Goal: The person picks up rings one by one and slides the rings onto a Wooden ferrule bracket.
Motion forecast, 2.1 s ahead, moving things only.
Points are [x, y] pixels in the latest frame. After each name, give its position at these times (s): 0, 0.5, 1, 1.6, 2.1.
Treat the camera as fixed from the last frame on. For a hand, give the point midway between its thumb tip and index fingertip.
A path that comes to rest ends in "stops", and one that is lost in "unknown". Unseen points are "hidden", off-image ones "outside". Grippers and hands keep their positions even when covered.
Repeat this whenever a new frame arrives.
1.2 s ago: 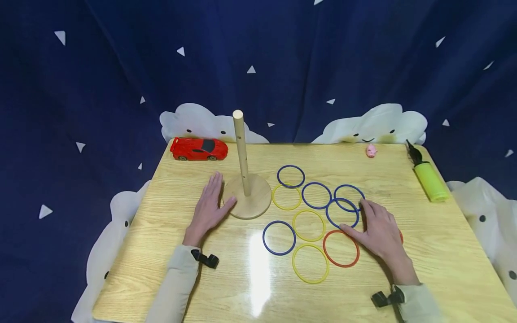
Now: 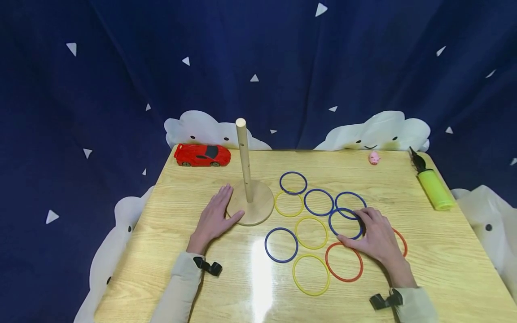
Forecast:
blue plastic ring: [346, 224] [349, 216] [337, 185] [309, 146] [284, 122]
right hand: [349, 225] [353, 218] [342, 187] [314, 147] [289, 125]

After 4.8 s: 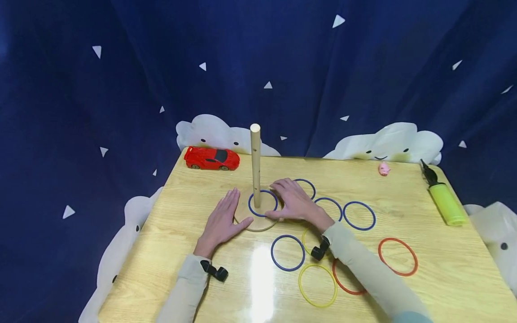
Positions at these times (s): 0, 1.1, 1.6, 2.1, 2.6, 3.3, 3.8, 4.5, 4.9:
yellow plastic ring: [319, 243] [319, 243] [320, 241] [321, 242] [323, 242] [327, 237] [327, 217] [318, 180] [313, 145]
right hand: [271, 200] [321, 240] [320, 237] [322, 242] [323, 242] [329, 235] [328, 218] [321, 181] [316, 146]

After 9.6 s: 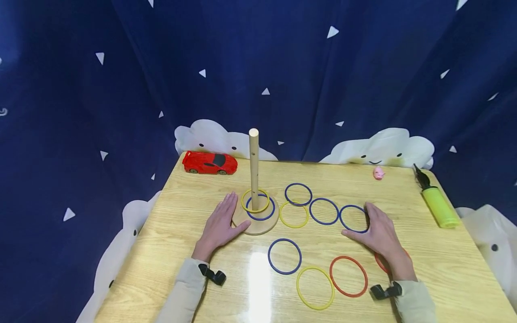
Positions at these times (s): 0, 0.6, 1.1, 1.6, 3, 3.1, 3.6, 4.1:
blue plastic ring: [355, 219] [354, 222] [355, 223] [357, 222] [355, 214] [353, 212] [342, 205] [323, 182]
right hand: [357, 217] [357, 223] [358, 225] [358, 224] [359, 216] [357, 214] [346, 205] [329, 183]

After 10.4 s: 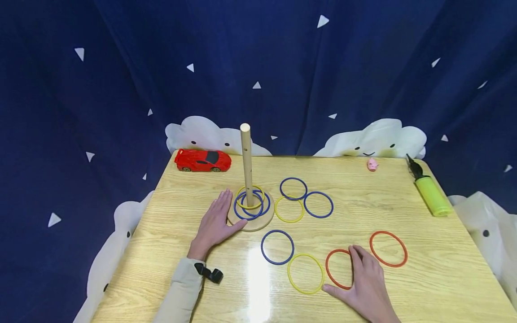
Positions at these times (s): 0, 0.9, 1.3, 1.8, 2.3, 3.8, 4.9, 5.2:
red plastic ring: [343, 269] [346, 265] [340, 259] [333, 240] [329, 217] [270, 135] [256, 167] [256, 182]
right hand: [340, 267] [350, 269] [344, 263] [337, 242] [334, 219] [277, 137] [262, 167] [261, 182]

